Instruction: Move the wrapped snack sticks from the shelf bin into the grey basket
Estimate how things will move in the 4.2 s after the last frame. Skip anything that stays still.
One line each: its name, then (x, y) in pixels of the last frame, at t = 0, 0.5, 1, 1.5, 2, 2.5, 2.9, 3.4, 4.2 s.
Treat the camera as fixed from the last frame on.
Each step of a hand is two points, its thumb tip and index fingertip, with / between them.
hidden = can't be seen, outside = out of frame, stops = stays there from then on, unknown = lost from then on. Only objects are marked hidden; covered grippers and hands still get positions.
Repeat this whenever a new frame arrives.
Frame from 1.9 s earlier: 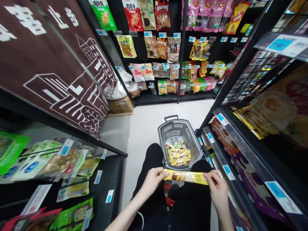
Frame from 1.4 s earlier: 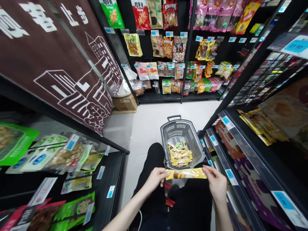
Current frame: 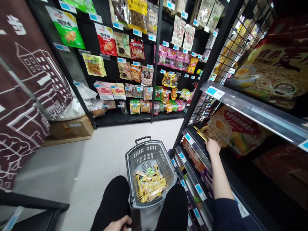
yellow wrapped snack stick: (203, 135) (204, 138) (163, 202) (159, 211) (156, 212) (150, 225) (146, 227) outside (149, 229)
right hand: (207, 142)/(207, 141) (214, 141)/(211, 143) (184, 196)/(179, 189) (179, 215)/(177, 215) (168, 210)/(175, 203) (174, 208)/(169, 200) (157, 212)/(159, 199) (165, 210)/(158, 212) (165, 213)/(168, 206)

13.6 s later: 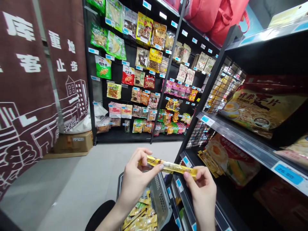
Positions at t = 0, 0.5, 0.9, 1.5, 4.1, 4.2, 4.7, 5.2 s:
yellow wrapped snack stick: (169, 167) (179, 172) (181, 180) (176, 214) hidden hidden hidden hidden
yellow wrapped snack stick: hidden hidden hidden hidden (199, 160) (192, 167) (174, 196) (182, 182)
left hand: (160, 162)/(145, 168) (159, 166)/(159, 160) (154, 182)/(163, 166) (171, 219)/(158, 229) (138, 213)/(143, 194) (142, 206)/(146, 184) (149, 203)/(153, 192) (161, 189)/(162, 187)
right hand: (188, 172)/(198, 181) (202, 176)/(208, 171) (214, 180)/(211, 175) (193, 225)/(187, 204) (216, 162)/(213, 162) (211, 165)/(208, 166) (200, 201)/(196, 193) (204, 188)/(201, 191)

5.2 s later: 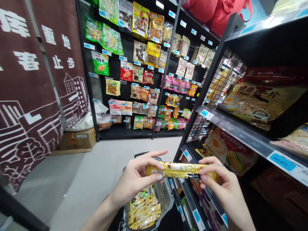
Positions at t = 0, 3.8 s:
yellow wrapped snack stick: (181, 171) outside
left hand: (162, 177)/(162, 175) outside
right hand: (202, 176)/(198, 178) (183, 220)/(185, 210)

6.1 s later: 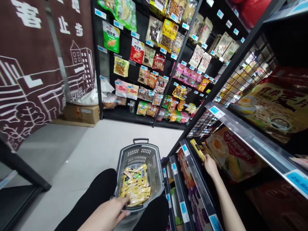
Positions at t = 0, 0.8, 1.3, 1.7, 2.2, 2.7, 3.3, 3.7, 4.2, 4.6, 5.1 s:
yellow wrapped snack stick: (198, 151) (163, 202) (169, 201) (170, 199) (176, 201) (179, 192) (184, 186) (182, 207) (184, 205) (181, 205) (182, 199)
left hand: (130, 209)/(133, 206) (156, 203)/(158, 197) (166, 201)/(166, 197) (167, 196)/(167, 195) (172, 200)/(165, 211) (180, 195)/(181, 189) (182, 187)/(181, 182) (188, 188)/(186, 183) (186, 218)/(190, 199) outside/(179, 221) (178, 213)/(174, 215)
right hand: (205, 157)/(201, 158) (177, 207)/(169, 200) (181, 199)/(174, 199) (182, 199)/(174, 198) (181, 204)/(177, 194) (188, 196)/(181, 180) (190, 183)/(180, 179) (190, 184)/(183, 185) (190, 181)/(183, 185) (192, 176)/(186, 179) (196, 176)/(189, 177)

